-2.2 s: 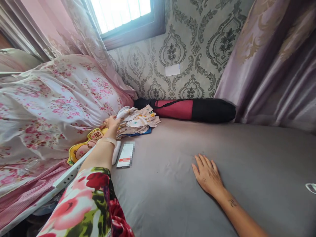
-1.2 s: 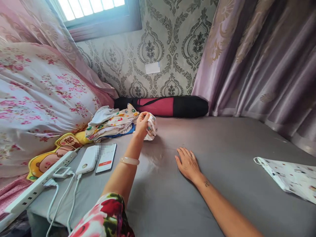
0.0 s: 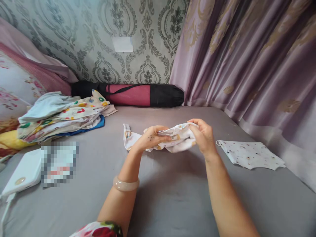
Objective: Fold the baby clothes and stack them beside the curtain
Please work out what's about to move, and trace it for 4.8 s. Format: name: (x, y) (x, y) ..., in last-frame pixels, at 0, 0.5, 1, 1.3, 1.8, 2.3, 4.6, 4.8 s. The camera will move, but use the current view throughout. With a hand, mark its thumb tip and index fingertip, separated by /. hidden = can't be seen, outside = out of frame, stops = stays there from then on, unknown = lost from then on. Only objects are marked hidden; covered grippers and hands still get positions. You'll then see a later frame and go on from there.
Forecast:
white lion-print baby shirt: (174, 140) (181, 153) (180, 148) (183, 149) (185, 149) (185, 149) (164, 105) (163, 105)
left hand: (174, 139)/(172, 136) (175, 140)/(171, 147) (167, 129)/(164, 131) (168, 139)/(162, 144) (166, 138)/(161, 139) (159, 141)/(161, 142) (131, 83)/(131, 85) (129, 78)/(130, 83)
right hand: (189, 125)/(186, 124) (184, 137)/(182, 138) (187, 132)/(185, 134) (191, 132)/(190, 134) (193, 132)/(192, 134) (193, 135)/(193, 137) (200, 83)/(197, 86) (200, 81)/(197, 84)

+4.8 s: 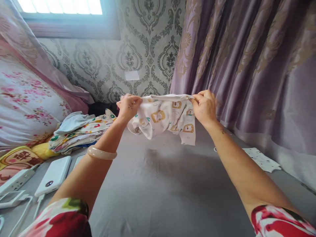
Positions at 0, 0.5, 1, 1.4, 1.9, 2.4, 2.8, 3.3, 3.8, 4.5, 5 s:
white lion-print baby shirt: (164, 117) (164, 121) (166, 136) (162, 167) (162, 167) (160, 158) (160, 155) (161, 155) (160, 154) (156, 148) (158, 149)
left hand: (141, 99)/(141, 102) (138, 101)/(140, 102) (127, 99)/(127, 102) (142, 134)/(141, 136) (143, 138)/(144, 138) (142, 132)/(143, 133) (145, 130)/(145, 131) (150, 129)/(149, 130) (150, 130)/(150, 130) (175, 136)/(177, 135) (176, 138)/(178, 136)
right hand: (189, 99)/(188, 101) (186, 101)/(186, 104) (197, 101)/(195, 102) (177, 134)/(178, 135) (175, 137)/(175, 138) (172, 132)/(172, 133) (170, 130)/(169, 131) (167, 129)/(167, 130) (171, 127)/(170, 127) (191, 148)/(191, 147) (200, 147)/(204, 147)

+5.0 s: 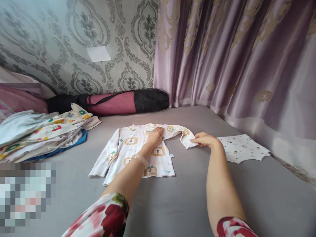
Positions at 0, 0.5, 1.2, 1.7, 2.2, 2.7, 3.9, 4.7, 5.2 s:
left hand: (163, 132)/(165, 129) (165, 133)/(165, 129) (156, 136)/(157, 129) (152, 156)/(155, 151) (181, 182)/(174, 168) (175, 177)/(171, 174) (169, 184)/(170, 182) (104, 155)/(101, 155) (106, 160)/(101, 157)
right hand: (189, 141)/(193, 141) (202, 130)/(200, 126) (163, 134)/(164, 129) (180, 129)/(182, 126) (185, 129)/(186, 125) (169, 139)/(166, 140) (144, 151)/(142, 143) (145, 157)/(147, 146) (143, 138)/(148, 130)

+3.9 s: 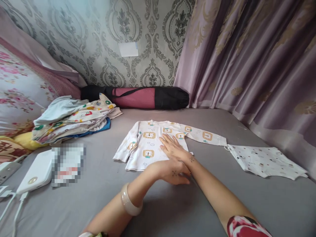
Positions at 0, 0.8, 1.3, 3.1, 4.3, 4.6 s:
white lion-print baby shirt: (158, 144) (158, 144) (158, 144) (164, 144) stops
left hand: (188, 182)/(189, 181) (126, 144)/(122, 143) (127, 148)/(122, 145) (111, 133)/(111, 129) (100, 128)/(103, 128) (102, 128)/(105, 129)
right hand: (161, 146)/(159, 138) (163, 153)/(164, 142) (160, 134)/(165, 128) (108, 119)/(108, 116) (122, 128)/(130, 122) (119, 141)/(122, 139)

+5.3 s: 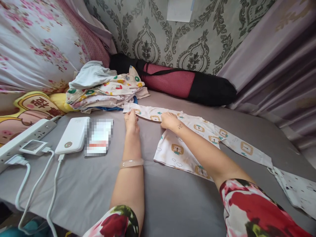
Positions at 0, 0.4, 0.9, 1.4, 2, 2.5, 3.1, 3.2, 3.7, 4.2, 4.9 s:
white lion-print baby shirt: (192, 145) (192, 144) (188, 142) (192, 144) (186, 142) (188, 143) stops
left hand: (133, 109)/(134, 111) (135, 110)/(135, 112) (167, 128)/(164, 128) unknown
right hand: (165, 126)/(162, 122) (166, 122)/(164, 120) (186, 149)/(184, 139) (200, 156)/(198, 145) unknown

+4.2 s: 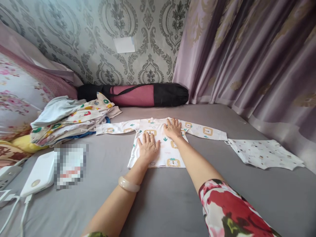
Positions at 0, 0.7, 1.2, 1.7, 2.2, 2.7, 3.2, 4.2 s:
left hand: (158, 141)/(152, 134) (157, 149)/(155, 140) (161, 158)/(156, 144) (160, 158)/(156, 144) (157, 145)/(156, 146) (179, 126)/(181, 127) (185, 130)/(183, 123) (180, 125)/(182, 126)
right hand: (165, 124)/(168, 119) (158, 158)/(158, 146) (172, 150)/(170, 144) (199, 123)/(197, 124) (213, 132)/(220, 129) (208, 122)/(208, 121) (209, 112)/(212, 110) (207, 109)/(210, 107)

